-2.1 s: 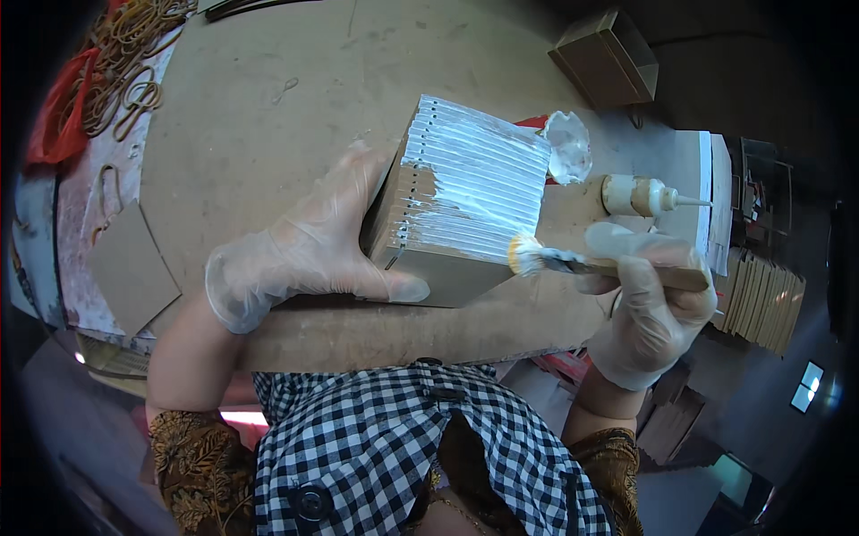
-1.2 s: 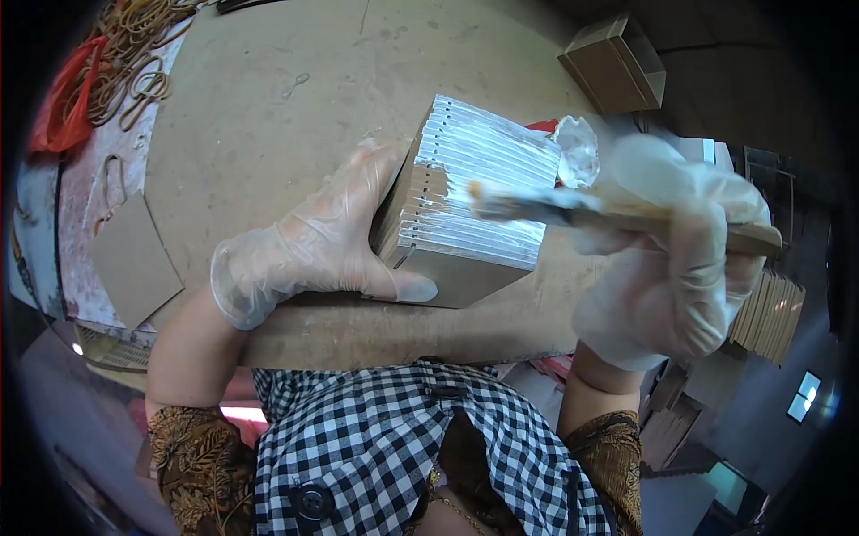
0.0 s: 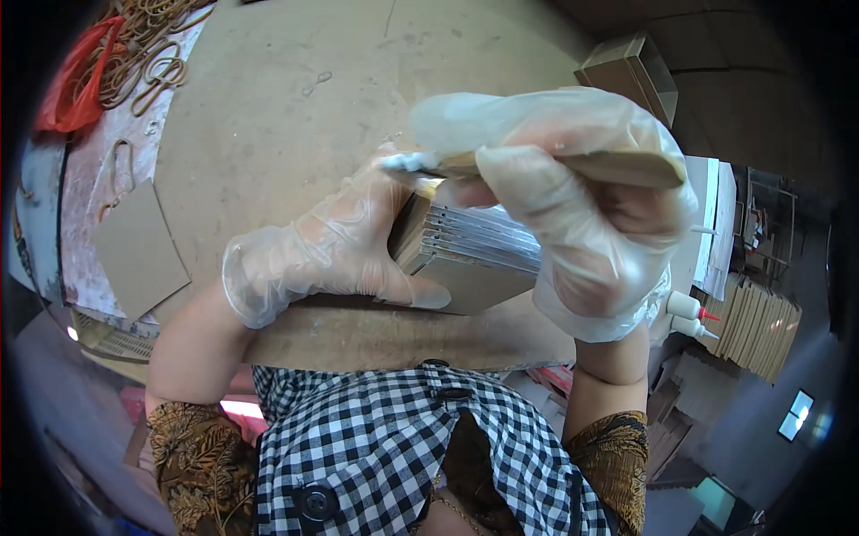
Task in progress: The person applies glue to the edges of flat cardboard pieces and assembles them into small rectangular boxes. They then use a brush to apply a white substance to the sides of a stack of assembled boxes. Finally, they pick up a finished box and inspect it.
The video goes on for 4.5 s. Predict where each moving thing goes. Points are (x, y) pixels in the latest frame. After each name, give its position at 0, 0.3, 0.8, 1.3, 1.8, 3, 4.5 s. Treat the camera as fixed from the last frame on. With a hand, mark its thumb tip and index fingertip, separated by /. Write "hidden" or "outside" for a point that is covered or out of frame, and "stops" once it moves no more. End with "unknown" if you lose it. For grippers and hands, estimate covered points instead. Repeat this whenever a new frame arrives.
wooden-handled glue brush: (526, 163) (608, 244) (571, 218) (517, 238) (677, 165) (661, 194) (626, 286)
left hand: (436, 297)/(448, 167) (433, 293)/(440, 167) (431, 295)/(440, 171) (430, 302)/(449, 179) (424, 297)/(429, 155) (417, 308)/(427, 152) (430, 307)/(445, 153)
right hand: (499, 165)/(514, 131) (647, 248)/(653, 231) (612, 230)/(632, 217) (488, 273)/(501, 238) (709, 154)/(691, 141) (686, 174)/(675, 172) (669, 296)/(669, 285)

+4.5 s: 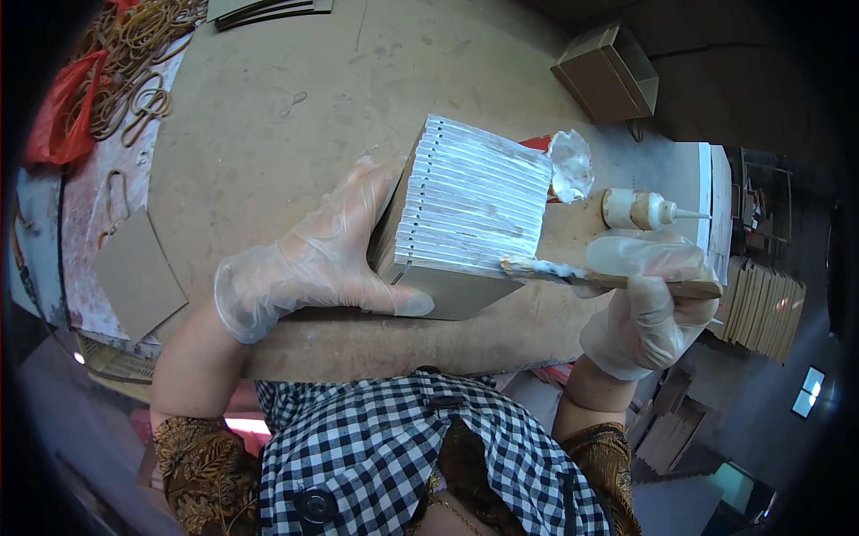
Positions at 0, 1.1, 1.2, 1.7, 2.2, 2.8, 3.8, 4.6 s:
wooden-handled glue brush: (608, 281) (600, 287) (624, 293) (516, 284) (526, 257) (645, 275) (599, 243) (582, 231)
right hand: (653, 288)/(654, 276) (623, 284)/(628, 282) (657, 285)/(661, 282) (465, 297)/(503, 251) (522, 271)/(555, 244) (680, 267)/(682, 266) (598, 237)/(609, 233) (586, 233)/(593, 230)

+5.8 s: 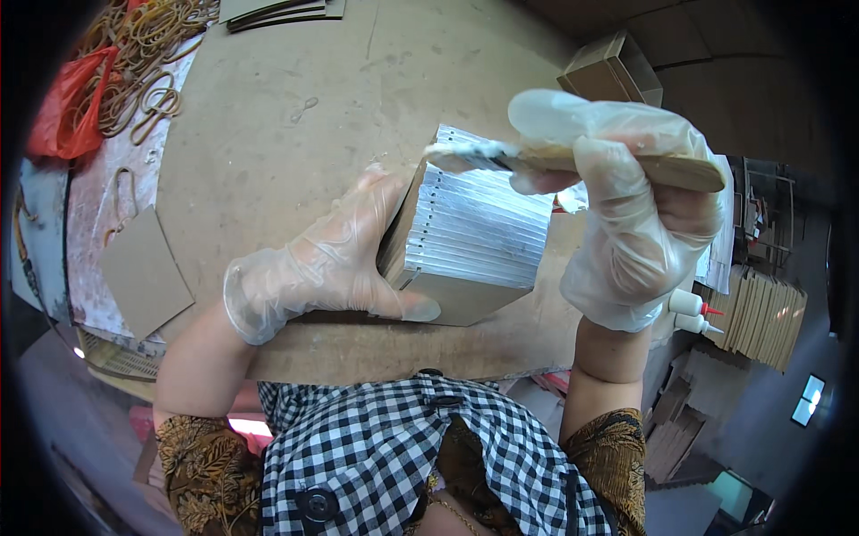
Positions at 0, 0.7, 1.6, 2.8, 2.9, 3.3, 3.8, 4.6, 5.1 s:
wooden-handled glue brush: (570, 159) (610, 165) (629, 169) (613, 261) (634, 274) (614, 305) (658, 310) (633, 202) (627, 191)
stack of glue-edged panels: (470, 228) (467, 227) (468, 227) (462, 227) (464, 228) (461, 228) (460, 227) (435, 227) (382, 228)
left hand: (424, 313)/(431, 186) (424, 314)/(436, 177) (425, 316)/(431, 180) (423, 316)/(425, 173) (425, 316)/(427, 173) (427, 314)/(423, 171) (420, 317)/(416, 172) (414, 311)/(400, 176) (346, 288)/(381, 174)
right hand: (595, 153)/(597, 130) (637, 153)/(619, 137) (649, 148)/(642, 146) (614, 256)/(619, 251) (631, 269)/(633, 263) (601, 307)/(616, 291) (670, 302)/(663, 307) (645, 186)/(629, 176) (647, 175)/(630, 169)

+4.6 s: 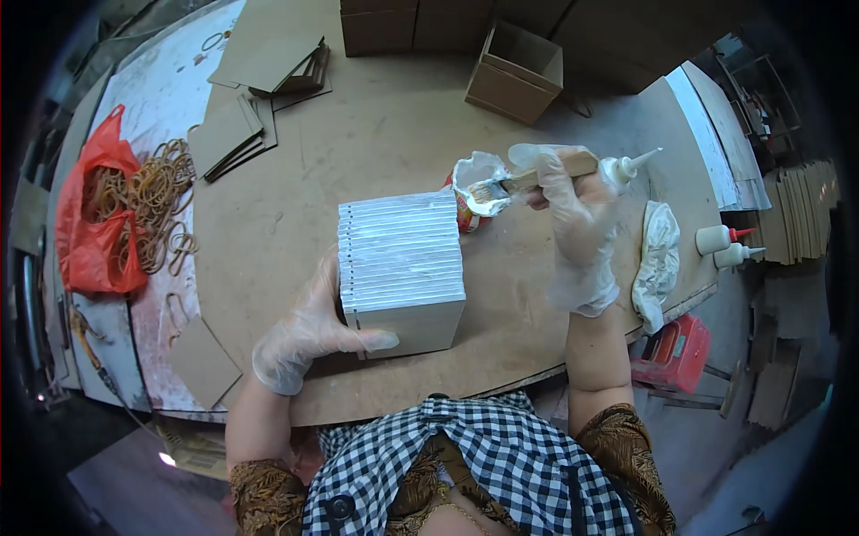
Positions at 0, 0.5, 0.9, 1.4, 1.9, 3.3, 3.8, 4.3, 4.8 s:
stack of glue-edged panels: (400, 275) (344, 290) (315, 271) (324, 173) (339, 165) (329, 165) stops
grooved wood-grain panel: hidden hidden hidden hidden hidden (365, 276) (427, 331) (430, 369) (449, 405)
grooved wood-grain panel: hidden hidden hidden hidden hidden (385, 259) (450, 308) (468, 337) (484, 382)
left hand: (391, 344)/(363, 246) (314, 335)/(337, 251) (279, 281)/(324, 231) (296, 159)/(336, 123) (280, 220)/(326, 94) (401, 357)/(335, 195) (467, 391)/(392, 263) (476, 421)/(388, 333) (462, 436)/(406, 363)
right hand: (543, 156)/(535, 155) (554, 143)/(545, 146) (578, 150)/(576, 137) (597, 185)/(600, 167) (592, 186)/(593, 167) (442, 366)/(449, 216) (465, 426)/(439, 219) (467, 437)/(457, 249) (489, 488)/(502, 305)

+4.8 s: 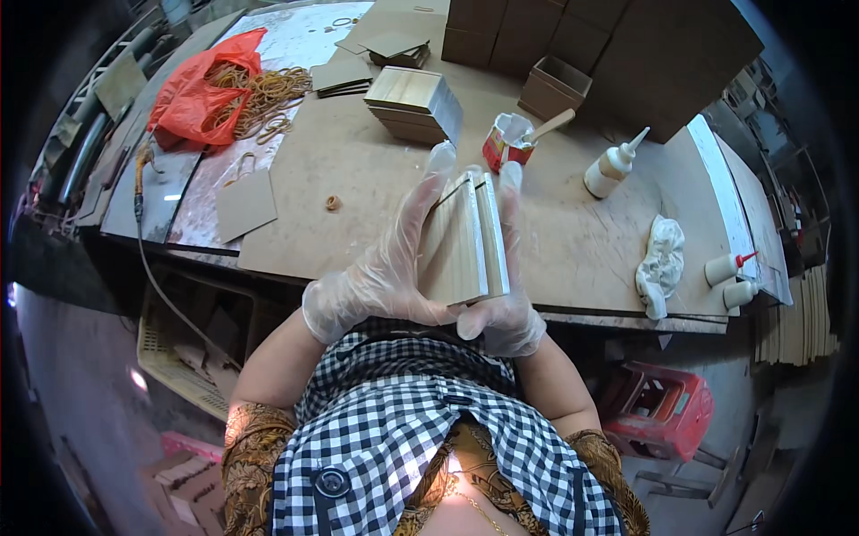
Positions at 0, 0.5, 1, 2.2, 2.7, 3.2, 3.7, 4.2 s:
grooved wood-grain panel: (455, 241) (433, 237) (430, 210) (391, 225) (391, 225) hidden hidden hidden
grooved wood-grain panel: (489, 237) (453, 243) (467, 235) (467, 235) (467, 235) hidden hidden hidden
left hand: (454, 319)/(435, 173) (411, 279)/(465, 188) (411, 255)/(453, 156) (354, 315)/(367, 242) (360, 278)/(354, 214) (231, 515)/(211, 503) (283, 521)/(289, 517) (128, 459)/(129, 458)
right hand: (472, 340)/(513, 180) (526, 259)/(571, 229) (540, 264)/(580, 235) (544, 271)/(561, 249) (529, 251)/(540, 232) (327, 264)/(327, 227) (180, 385)/(188, 371) (119, 346)/(124, 336)

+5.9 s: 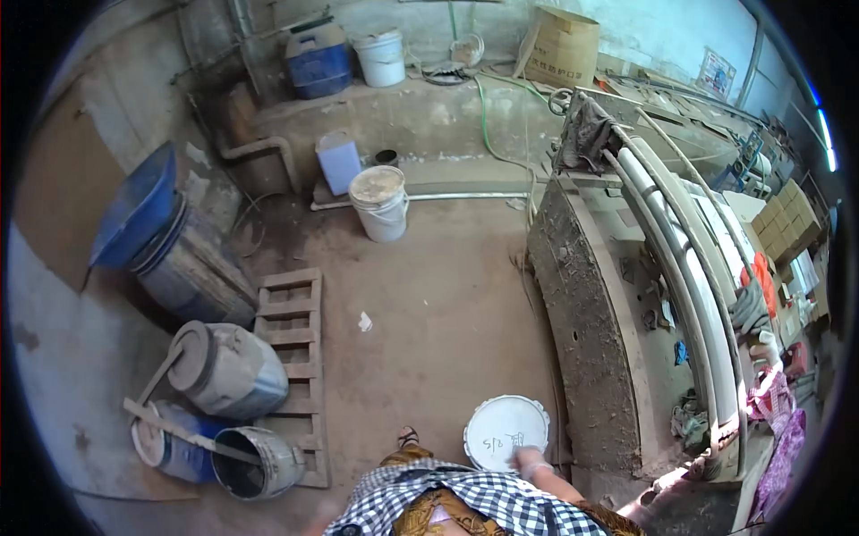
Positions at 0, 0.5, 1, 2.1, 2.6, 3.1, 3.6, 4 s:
left hand: (348, 476)/(345, 475) (379, 261)/(379, 260) (360, 279)/(362, 282) (409, 135)/(409, 142) (416, 100)/(415, 107) (417, 105)/(415, 112) (421, 99)/(419, 105) (482, 101)/(486, 105)
right hand: (515, 453)/(511, 462) (510, 398)/(513, 404) (511, 236)/(511, 243) (447, 86)/(441, 93) (451, 75)/(446, 81) (450, 67)/(444, 65) (461, 76)/(461, 81) (466, 121)/(465, 132)

